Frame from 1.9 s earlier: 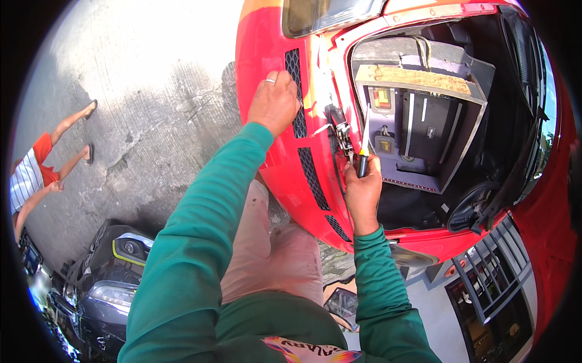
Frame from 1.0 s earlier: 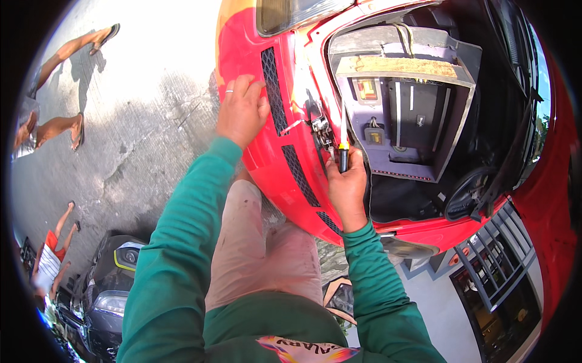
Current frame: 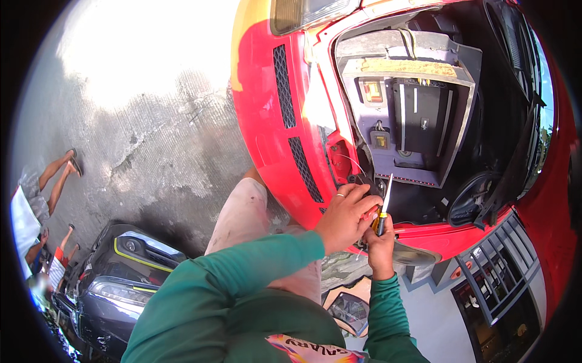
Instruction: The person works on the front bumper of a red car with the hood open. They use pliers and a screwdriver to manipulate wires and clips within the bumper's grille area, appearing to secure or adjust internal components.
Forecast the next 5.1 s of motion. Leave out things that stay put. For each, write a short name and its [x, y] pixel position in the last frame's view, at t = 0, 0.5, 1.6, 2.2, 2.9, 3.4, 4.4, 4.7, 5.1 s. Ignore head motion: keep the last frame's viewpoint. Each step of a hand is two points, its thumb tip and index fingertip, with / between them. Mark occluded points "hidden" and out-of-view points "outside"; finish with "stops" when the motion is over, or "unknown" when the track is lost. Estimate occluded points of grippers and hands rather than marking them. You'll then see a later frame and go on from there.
yellow-handled needle-nose pliers: [383, 213] [380, 229] [371, 204] [372, 193] [389, 181] [351, 147] [360, 126] [356, 134] [335, 154]
black metal hood latch: [366, 195] [366, 231] [348, 194] [348, 191] [366, 173] [328, 144] [345, 118] [344, 124] [319, 147]
thin metal wire: [349, 161] [373, 198] [345, 170] [329, 164] [298, 154] [248, 136] [316, 105] [322, 130] [324, 158]
white latch release cable: hidden hidden hidden hidden hidden hidden [359, 179] [353, 181] [340, 195]
left hand: [371, 216]/[378, 202] [372, 239]/[381, 230] [341, 197]/[341, 190] [295, 215]/[301, 204] [260, 161]/[267, 149] [224, 145]/[233, 123] [354, 143]/[333, 90] [361, 155]/[332, 90] [343, 160]/[325, 118]
right hand: [365, 225]/[371, 217] [364, 235]/[372, 230] [358, 213]/[369, 208] [358, 204]/[369, 195] [376, 191]/[384, 180] [339, 158]/[345, 145] [345, 141]/[350, 126] [340, 148]/[347, 135] [331, 166]/[332, 149]

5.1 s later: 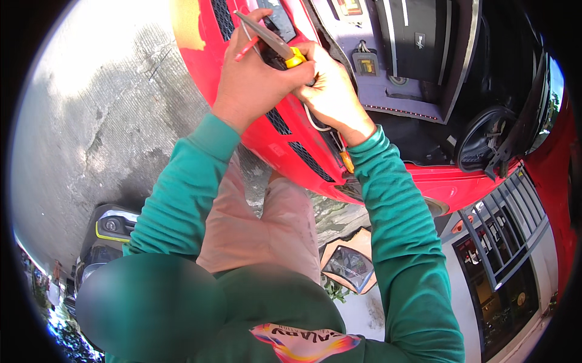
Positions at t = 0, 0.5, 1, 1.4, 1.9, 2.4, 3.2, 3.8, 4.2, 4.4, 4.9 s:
yellow-handled needle-nose pliers: [291, 56] [362, 83] [352, 158] [367, 196] [386, 171] [385, 178] stops
black metal hood latch: [273, 56] [283, 46] [310, 51] [310, 51] [315, 53] [304, 47] [280, 35] [264, 37] [281, 55] [292, 46] [288, 50]
thin metal wire: [250, 38] [299, 14] outside outside hidden hidden [180, 57] stops
white latch release cable: [314, 123] [307, 80] [313, 79] [313, 79] [313, 79] [310, 76] [274, 56] [262, 60] [278, 72] [286, 67] [286, 82]
left hand: [307, 67]/[271, 13] [280, 31]/[277, 18] [205, 7]/outside outside [282, 40]/[344, 32] [286, 38]/[313, 34] [260, 14]/[279, 22] [243, 21]/[264, 27] [258, 43]/[279, 47] [272, 43]/[287, 44] [275, 54]/[280, 43]
right hand: [292, 78]/[290, 55] [330, 95]/[333, 78] [329, 156]/[341, 152] [353, 191]/[364, 195] [370, 163]/[384, 175] [351, 137]/[349, 141] [311, 92]/[312, 107] [305, 93]/[307, 105] [318, 94]/[317, 105] [319, 98]/[319, 106] [320, 108]/[321, 117]

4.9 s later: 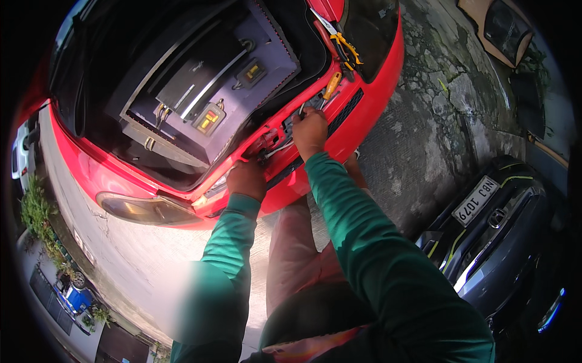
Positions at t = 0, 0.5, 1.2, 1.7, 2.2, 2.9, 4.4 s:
black metal hood latch: [251, 164] [259, 152] [258, 149] [259, 145] [260, 140] [279, 113] hidden
orange-handled screwdriver: [333, 85] [333, 85] [333, 85] [333, 85] [333, 85] [338, 74] [326, 117]
white latch release cable: [282, 147] [287, 142] [281, 134] [285, 131] [284, 127] [280, 124] [272, 125]
left hand: [256, 170]/[251, 166] [263, 161]/[258, 165] [257, 154]/[253, 152] [258, 152]/[256, 151] [264, 145]/[254, 144] [286, 112]/[278, 105] [286, 108]/[284, 102]
right hand: [295, 116]/[305, 111] [305, 112]/[310, 107] [304, 107]/[308, 104] [298, 115]/[308, 103] [303, 116]/[310, 98] [323, 94]/[323, 91] [317, 127]/[315, 116]

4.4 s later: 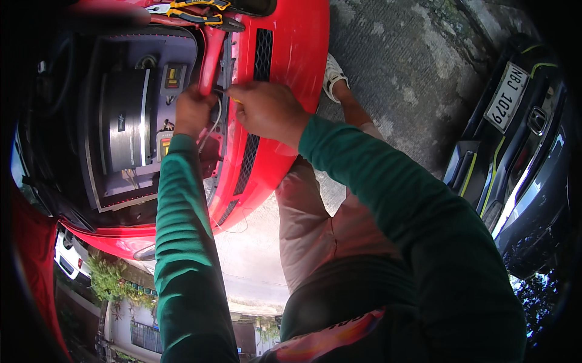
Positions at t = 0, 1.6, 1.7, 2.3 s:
orange-handled screwdriver: [236, 98] [230, 99] [230, 99] [221, 99]
left hand: [214, 97]/[211, 89] [208, 77]/[219, 77] stops
right hand: [242, 108]/[234, 96] [245, 119]/[233, 102] [244, 119]/[233, 101] [235, 115]/[227, 106]

